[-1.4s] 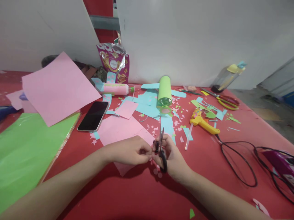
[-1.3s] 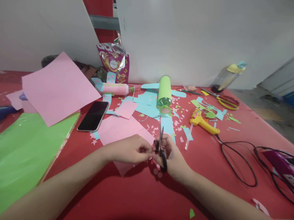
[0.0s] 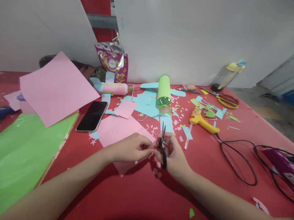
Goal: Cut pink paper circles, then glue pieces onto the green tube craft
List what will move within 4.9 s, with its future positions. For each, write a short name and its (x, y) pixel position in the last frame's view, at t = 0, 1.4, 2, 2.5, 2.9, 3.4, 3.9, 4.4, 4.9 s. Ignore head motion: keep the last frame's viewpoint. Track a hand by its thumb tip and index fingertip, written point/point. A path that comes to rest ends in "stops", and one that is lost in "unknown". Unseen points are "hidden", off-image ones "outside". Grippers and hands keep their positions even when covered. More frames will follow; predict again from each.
black-handled scissors: (163, 146) (155, 147) stops
small pink paper circle: (153, 149) (149, 130) (150, 132) (150, 133) (150, 134) (151, 134) (151, 135) (151, 133) (150, 132)
left hand: (153, 150)/(145, 158) (149, 128)/(147, 138) (149, 131)/(146, 142) (151, 132)/(146, 144) (151, 132)/(147, 144) (152, 135)/(147, 145) (152, 135)/(148, 147) (152, 132)/(149, 144) (149, 132)/(145, 143)
right hand: (151, 153)/(160, 140) (156, 154)/(150, 142) (158, 154)/(150, 144) (158, 155)/(149, 147) (158, 155)/(148, 145) (158, 156)/(147, 146) (158, 156)/(146, 147) (159, 155)/(148, 146) (158, 156)/(149, 148)

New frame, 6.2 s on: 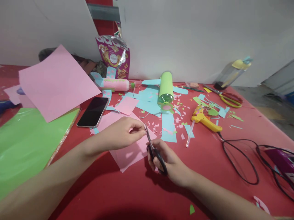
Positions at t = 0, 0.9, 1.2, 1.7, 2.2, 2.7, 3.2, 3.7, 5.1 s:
black-handled scissors: (152, 148) (157, 133) (159, 133) (164, 132) (165, 130) (165, 131) (160, 135) (161, 131) (162, 130)
small pink paper circle: (146, 129) (150, 136) (154, 134) (158, 141) (157, 143) (159, 159) (154, 159) stops
left hand: (143, 132)/(134, 138) (148, 136)/(143, 143) (153, 135)/(149, 143) (156, 140)/(154, 148) (155, 140)/(157, 146) (160, 157)/(154, 156) (152, 154)/(150, 148) (145, 145)/(144, 145) (138, 137)/(141, 134)
right hand: (151, 157)/(150, 148) (160, 140)/(157, 130) (164, 138)/(160, 129) (161, 138)/(169, 128) (163, 137)/(169, 127) (163, 137)/(168, 127) (160, 141)/(163, 130) (161, 137)/(164, 128) (162, 135)/(165, 126)

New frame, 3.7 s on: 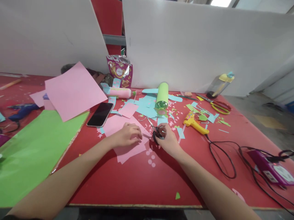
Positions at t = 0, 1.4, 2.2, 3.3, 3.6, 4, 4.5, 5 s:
black-handled scissors: (155, 130) (156, 130) (154, 132) (154, 133) (155, 131) (154, 132) (149, 141) (148, 142)
left hand: (142, 142)/(140, 142) (136, 135)/(139, 134) (133, 145)/(137, 143) (138, 141)/(138, 143) (137, 142)/(137, 145) (150, 157)/(149, 160) (137, 138)/(140, 140) (127, 130)/(125, 127)
right hand: (155, 135)/(157, 128) (155, 133)/(158, 127) (152, 138)/(156, 129) (151, 140)/(156, 130) (153, 138)/(158, 128) (152, 138)/(157, 129) (153, 146)/(152, 138) (154, 149)/(153, 140)

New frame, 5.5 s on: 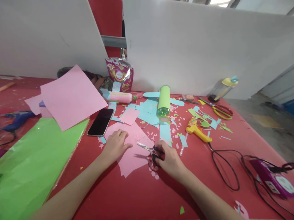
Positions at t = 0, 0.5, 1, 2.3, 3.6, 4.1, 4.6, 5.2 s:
black-handled scissors: (153, 152) (151, 156) (150, 156) (162, 143) stops
pink paper strip: (132, 133) (132, 133) (132, 133) (146, 136) (150, 136) stops
left hand: (130, 141)/(127, 137) (128, 142)/(126, 137) (127, 139)/(125, 136) (147, 144)/(146, 143) (156, 145)/(149, 147) (158, 147)/(154, 141) (158, 144)/(153, 141) (158, 146)/(153, 143)
right hand: (159, 159)/(156, 151) (159, 161)/(153, 153) (159, 161)/(153, 153) (159, 148)/(165, 139) (160, 145)/(165, 138) (159, 145)/(165, 138) stops

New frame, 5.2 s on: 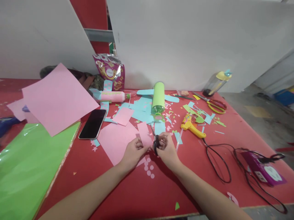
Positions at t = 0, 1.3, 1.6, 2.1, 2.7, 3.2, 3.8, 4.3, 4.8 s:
pink paper strip: (145, 135) (147, 137) (150, 137) (151, 136) (150, 135) (143, 118) (154, 119) (153, 119) (155, 120)
left hand: (152, 146)/(148, 143) (152, 149)/(150, 143) (150, 149)/(148, 143) (153, 145)/(147, 149) (150, 145)/(148, 151) (144, 130)/(143, 136) (151, 131)/(150, 137) (151, 131)/(150, 138) (148, 132)/(144, 138)
right hand: (152, 146)/(160, 138) (152, 146)/(159, 137) (152, 147)/(159, 138) (153, 146)/(164, 137) (152, 146)/(161, 140) (152, 153)/(155, 145) (158, 147)/(156, 144) (155, 146)/(157, 145) (150, 149)/(156, 146)

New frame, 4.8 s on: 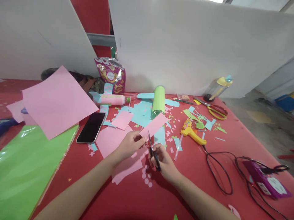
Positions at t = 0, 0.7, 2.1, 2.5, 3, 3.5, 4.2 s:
black-handled scissors: (153, 152) (149, 155) (148, 166) (148, 167) (153, 153) (159, 146) (163, 145)
pink paper strip: (154, 126) (152, 133) (145, 156) (149, 159) (149, 139) stops
small pink paper cutout: hidden hidden hidden hidden (139, 144) (152, 148) (154, 149)
left hand: (147, 138)/(143, 144) (140, 142)/(135, 147) (127, 158)/(128, 162) (127, 160)/(127, 163) (138, 152)/(131, 154) (155, 150)/(150, 158) (157, 148)/(154, 158)
right hand: (148, 157)/(154, 154) (145, 164)/(152, 157) (147, 175)/(151, 166) (147, 177)/(150, 167) (155, 157)/(156, 154) (151, 153)/(161, 146) (154, 149)/(165, 144)

